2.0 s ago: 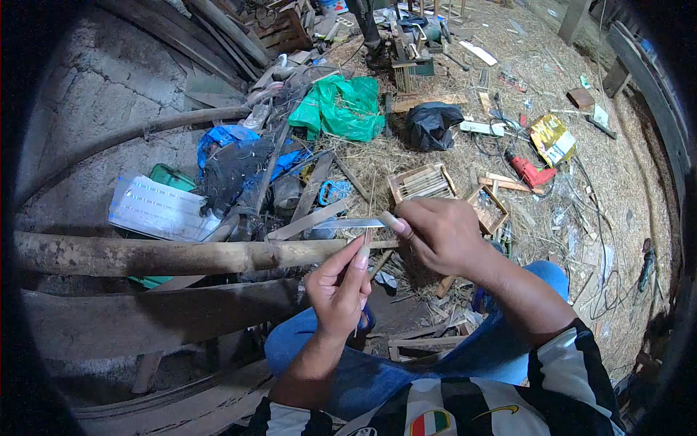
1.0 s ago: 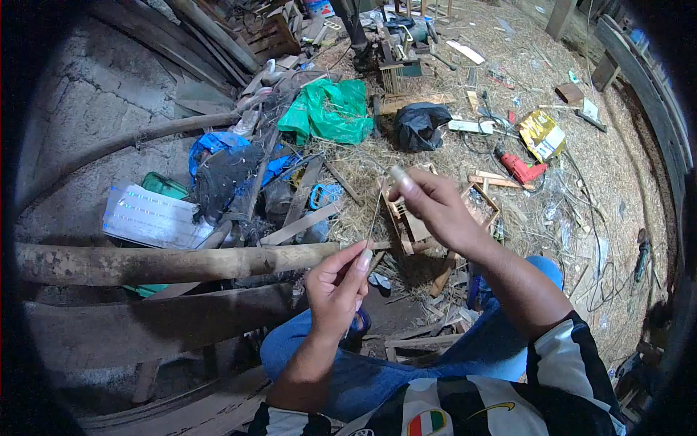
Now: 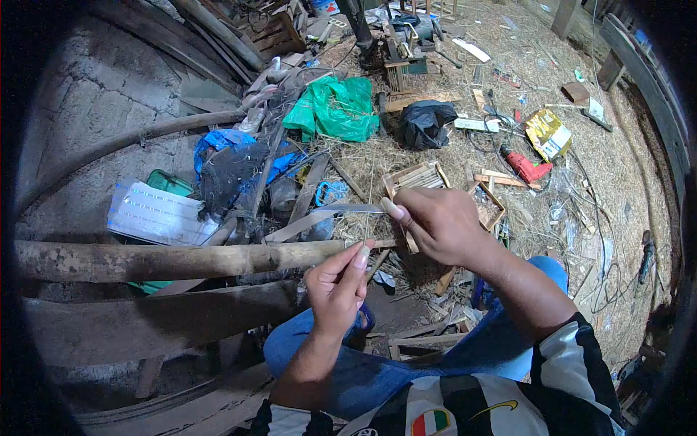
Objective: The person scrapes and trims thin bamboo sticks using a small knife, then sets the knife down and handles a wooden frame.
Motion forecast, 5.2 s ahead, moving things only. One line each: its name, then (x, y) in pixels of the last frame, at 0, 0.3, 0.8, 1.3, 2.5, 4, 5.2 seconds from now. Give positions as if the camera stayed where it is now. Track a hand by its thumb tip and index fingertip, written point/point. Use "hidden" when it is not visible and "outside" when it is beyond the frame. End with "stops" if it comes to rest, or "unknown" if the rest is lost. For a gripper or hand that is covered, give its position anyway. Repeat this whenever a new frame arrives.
small knife with dark handle: (368, 208) (368, 208) (380, 184) (422, 155) (361, 228) (400, 174) (373, 205)
thin bamboo stick: (365, 242) (366, 241) (372, 242) (390, 238) (369, 240) (387, 235) (370, 237)
left hand: (362, 257)/(366, 240) (363, 257)/(367, 239) (367, 259)/(371, 241) (383, 261)/(388, 239) (359, 255)/(365, 229) (377, 250)/(387, 228) (365, 250)/(371, 226)
right hand: (394, 216)/(407, 211) (394, 213)/(408, 212) (401, 189)/(414, 192) (399, 189)/(408, 195) (393, 224)/(405, 219) (391, 204)/(404, 211) (396, 212)/(411, 207)

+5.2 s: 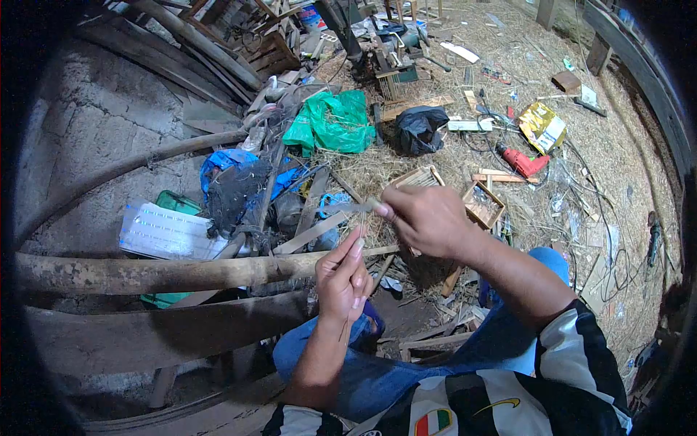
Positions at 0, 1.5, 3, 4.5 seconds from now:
small knife with dark handle: (360, 207) (419, 133) (358, 218) (364, 210)
thin bamboo stick: (360, 238) (384, 244) (358, 240) (363, 242)
left hand: (356, 249)/(361, 228) (372, 255)/(390, 245) (352, 249)/(356, 233) (358, 254)/(362, 234)
right hand: (382, 212)/(396, 207) (407, 157)/(417, 169) (381, 224)/(393, 217) (385, 213)/(398, 211)

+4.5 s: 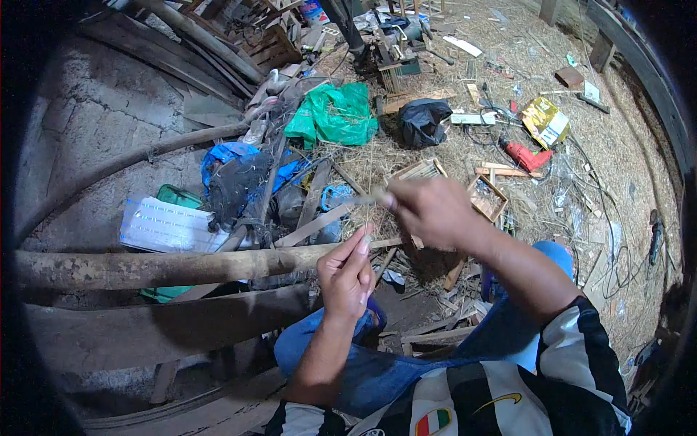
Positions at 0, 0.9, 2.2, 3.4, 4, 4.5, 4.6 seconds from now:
small knife with dark handle: (368, 199) hidden (371, 199) (362, 221) (361, 213) (365, 204) (369, 196)
left hand: (361, 245)/(366, 225) (372, 244)/(382, 229) (361, 246)/(377, 231) (369, 245)/(376, 238) (370, 242)/(379, 236) (368, 246)/(379, 242) (368, 246)/(379, 242)
right hand: (389, 203)/(403, 202) (398, 178)/(407, 183) (389, 201)/(402, 200) (386, 222)/(400, 214) (385, 210)/(402, 206) (387, 203)/(403, 201) (389, 196)/(406, 194)

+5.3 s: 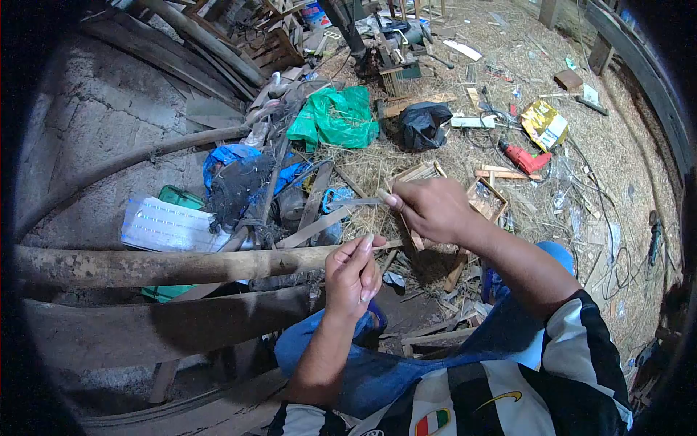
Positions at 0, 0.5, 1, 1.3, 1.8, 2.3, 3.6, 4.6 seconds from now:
small knife with dark handle: (370, 202) (385, 168) (394, 156) (388, 156) (380, 178) (373, 200) (379, 184) (359, 232)
thin bamboo stick: (370, 232) (373, 235) (391, 245) (389, 245) (383, 239) (370, 237) (376, 239) (369, 238)
left hand: (364, 241)/(383, 242) (364, 246)/(383, 246) (386, 246)/(397, 249) (383, 244)/(396, 247) (381, 244)/(394, 242) (369, 244)/(375, 230) (374, 249)/(381, 235) (368, 245)/(373, 236)
right hand: (389, 201)/(407, 202) (400, 171)/(418, 181) (389, 183)/(395, 193) (390, 185)/(405, 197) (391, 187)/(405, 193) (397, 206)/(407, 200) (396, 187)/(407, 189) (381, 231)/(394, 225)

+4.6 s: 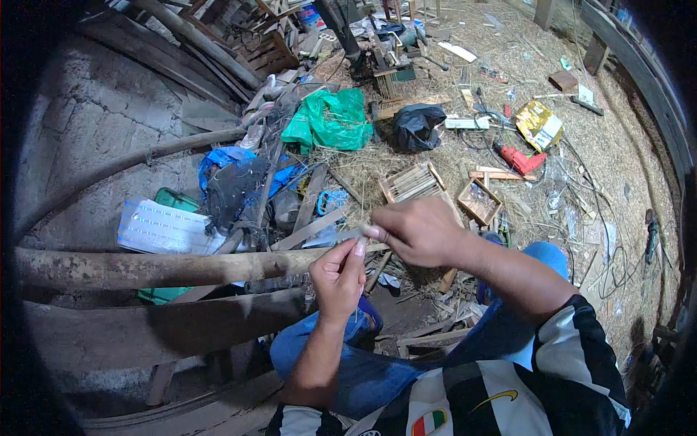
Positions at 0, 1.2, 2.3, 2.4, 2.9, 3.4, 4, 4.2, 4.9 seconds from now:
small knife with dark handle: (351, 233) (352, 200) (377, 160) (381, 163) (384, 161) (368, 164) (336, 243) (342, 233) (355, 200)
thin bamboo stick: (362, 240) (357, 240) (372, 247) (376, 246) (373, 251) (366, 254) (352, 263) stops
left hand: (360, 247)/(366, 238) (355, 252)/(358, 240) (369, 260)/(370, 249) (373, 259)/(374, 249) (375, 249)/(380, 247) (367, 245)/(374, 242) (347, 250)/(351, 241) (349, 251)/(352, 244) (353, 249)/(352, 237)
right hand: (372, 233)/(386, 227) (368, 202)/(383, 202) (370, 188)/(382, 195) (371, 187)/(383, 199) (374, 189)/(378, 209) (380, 181)/(374, 204) (368, 244)/(379, 234) (371, 238)/(382, 229) (378, 202)/(393, 205)

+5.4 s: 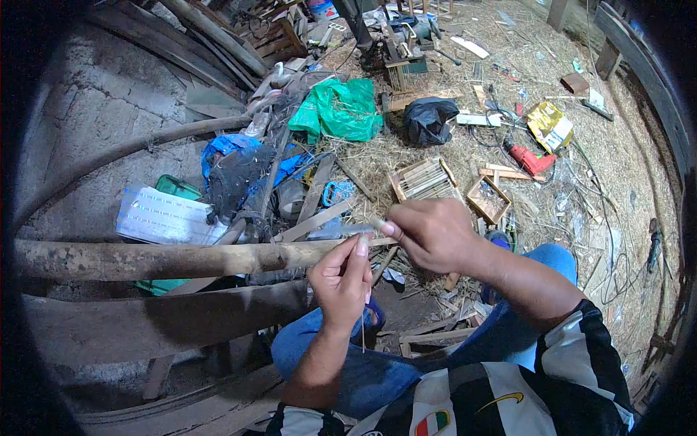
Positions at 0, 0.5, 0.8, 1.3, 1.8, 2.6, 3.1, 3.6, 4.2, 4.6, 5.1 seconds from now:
small knife with dark handle: (360, 229) (363, 221) (378, 193) (392, 164) (359, 234) (384, 176) (374, 203) (372, 199) (383, 174) (362, 229) (379, 190)
thin bamboo stick: (364, 259) (366, 261) (369, 260) (382, 258) (365, 257) (364, 256) (367, 253) stops
left hand: (361, 245)/(368, 235) (368, 247)/(371, 236) (369, 244)/(373, 235) (381, 246)/(388, 240) (364, 244)/(370, 233) (365, 243)/(372, 231) (369, 245)/(373, 231) stops
right hand: (388, 231)/(403, 227) (387, 228)/(403, 226) (394, 198)/(410, 203) (390, 197)/(398, 202) (389, 236)/(402, 227) (405, 183)/(417, 185) (399, 212)/(413, 209) (397, 204)/(412, 205) (404, 182)/(416, 190) (391, 231)/(405, 225) (403, 197)/(416, 197)

